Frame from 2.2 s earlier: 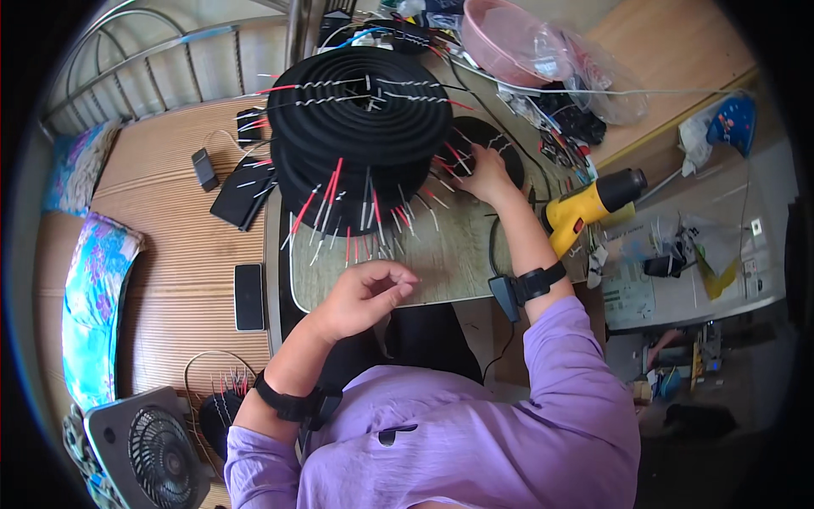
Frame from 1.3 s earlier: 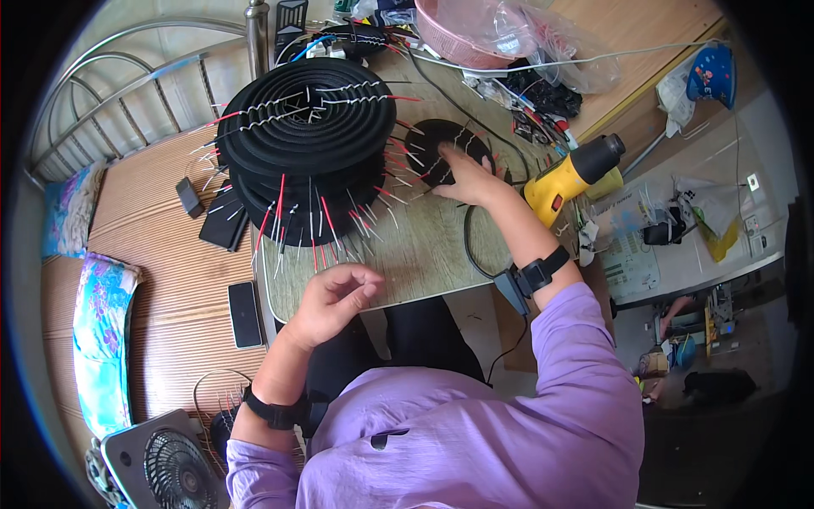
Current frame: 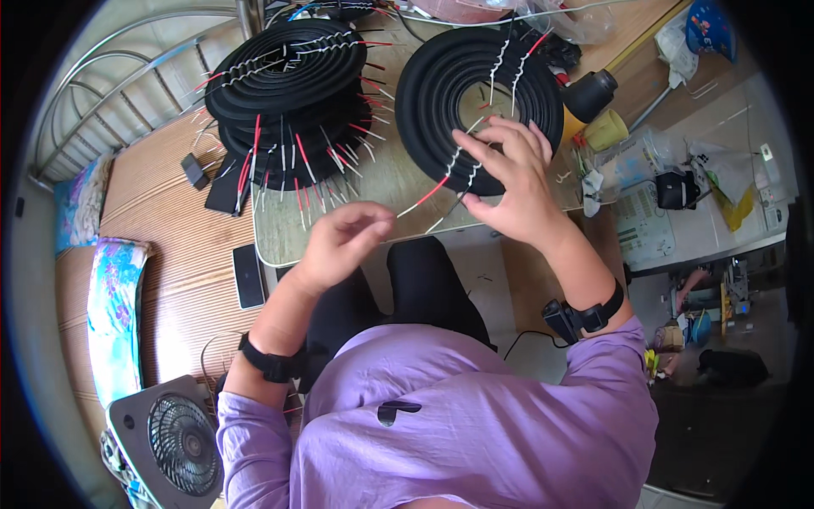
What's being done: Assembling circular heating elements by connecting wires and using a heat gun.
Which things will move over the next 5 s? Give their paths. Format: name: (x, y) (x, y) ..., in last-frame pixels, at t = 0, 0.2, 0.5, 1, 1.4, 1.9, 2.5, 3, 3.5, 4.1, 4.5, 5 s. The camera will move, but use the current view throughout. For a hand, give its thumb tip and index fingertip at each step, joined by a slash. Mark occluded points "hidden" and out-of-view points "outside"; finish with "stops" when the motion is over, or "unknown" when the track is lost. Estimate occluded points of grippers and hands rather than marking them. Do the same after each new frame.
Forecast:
black ribbed ring with wire leads: (480, 109) (453, 135) (460, 147) (475, 165) (509, 240) (672, 159) (631, 122) (659, 139) (633, 114) (564, 149) (517, 154) (482, 148)
left hand: (383, 227)/(388, 219) (416, 231)/(418, 228) (417, 225)/(414, 230) (424, 233)/(420, 236) (427, 244)/(425, 239) (400, 214)/(403, 205) (395, 219)/(399, 213) (393, 219)/(398, 213) (394, 219)/(397, 213) (402, 222)/(405, 203) (454, 220)/(462, 194) (415, 203)/(424, 187)
right hand: (474, 194)/(458, 139) (454, 220)/(434, 166) (453, 233)/(437, 180) (483, 240)/(483, 189) (560, 243)/(565, 207) (660, 208)/(669, 191) (651, 169)/(654, 144) (662, 179)/(670, 153) (659, 164)/(660, 134) (614, 212)/(623, 177) (560, 203)/(562, 172) (581, 192)/(571, 162)

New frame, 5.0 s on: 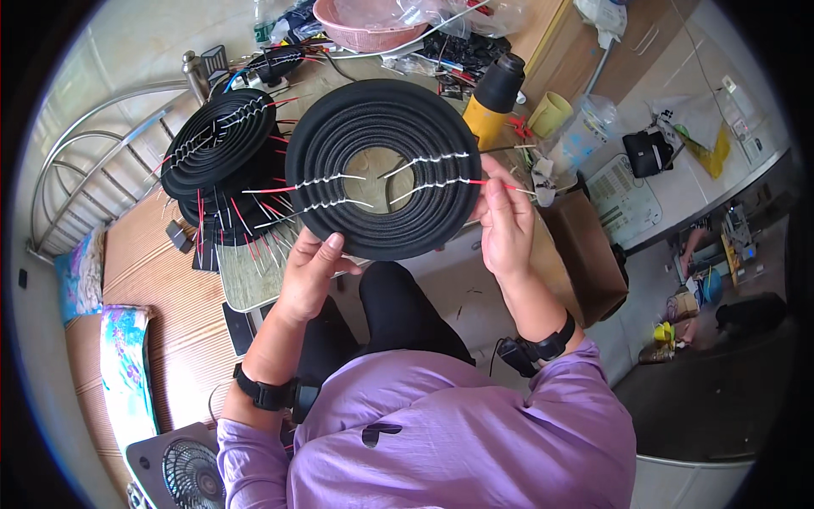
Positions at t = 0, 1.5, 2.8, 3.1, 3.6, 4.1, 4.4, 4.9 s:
black ribbed ring with wire leads: (383, 171) (542, 98) (528, 109) (527, 113) (465, 178) (399, 259) (396, 256) (389, 251)
right hand: (495, 183)/(482, 157) (591, 131)/(604, 107) (588, 130)/(585, 106) (593, 135)/(587, 111) (548, 178)/(556, 124) (467, 248)/(455, 197) (461, 249)/(449, 200) (456, 255)/(443, 217)

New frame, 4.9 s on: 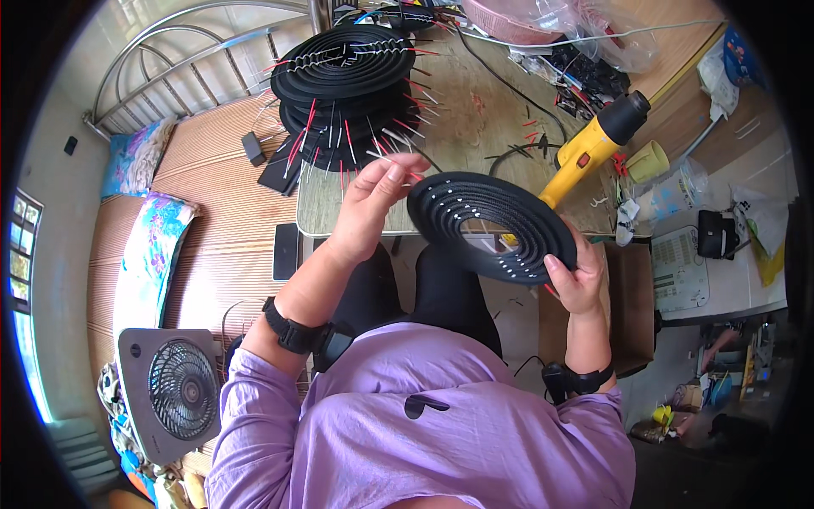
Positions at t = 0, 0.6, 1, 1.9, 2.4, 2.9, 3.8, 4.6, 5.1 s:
black ribbed ring with wire leads: (491, 228) (449, 212) (452, 203) (673, 161) (679, 172) (662, 156) (675, 170) (527, 261) (521, 268)
left hand: (394, 168)/(414, 159) (379, 170)/(399, 135) (378, 165)/(398, 133) (375, 161)/(417, 157) (372, 167)/(410, 165) (368, 169)/(405, 167) (374, 172)/(405, 169) (458, 167)/(481, 162) (441, 162)/(464, 158)
right hand: (548, 255)/(552, 215) (499, 288)/(494, 282) (508, 275)/(500, 274) (691, 216)/(698, 187) (697, 226)/(695, 190) (692, 219)/(688, 178) (686, 227)/(690, 199) (572, 301)/(564, 288) (570, 304)/(560, 289)

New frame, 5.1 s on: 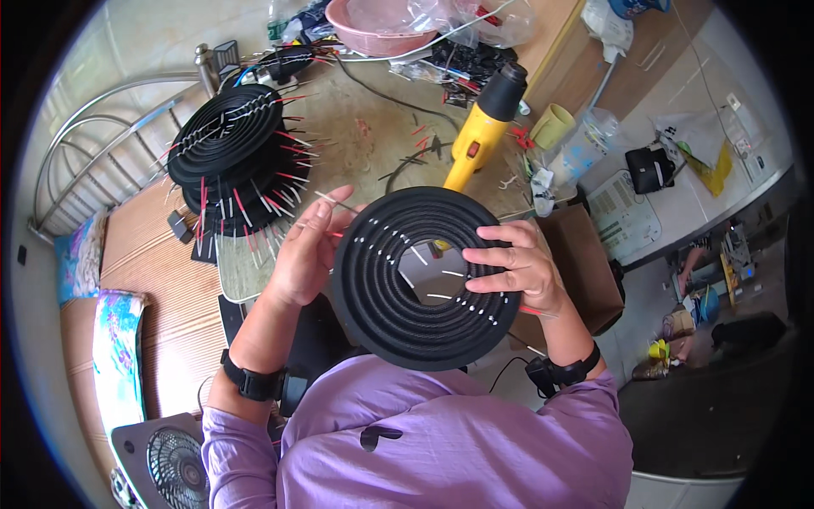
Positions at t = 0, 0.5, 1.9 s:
black ribbed ring with wire leads: (427, 277) (415, 144) (234, 148)
left hand: (324, 202)/(351, 189) (337, 218)/(348, 187) (228, 233)/(248, 232)
right hand: (489, 296)/(474, 284) (461, 217)/(451, 187) (259, 131)/(257, 84)

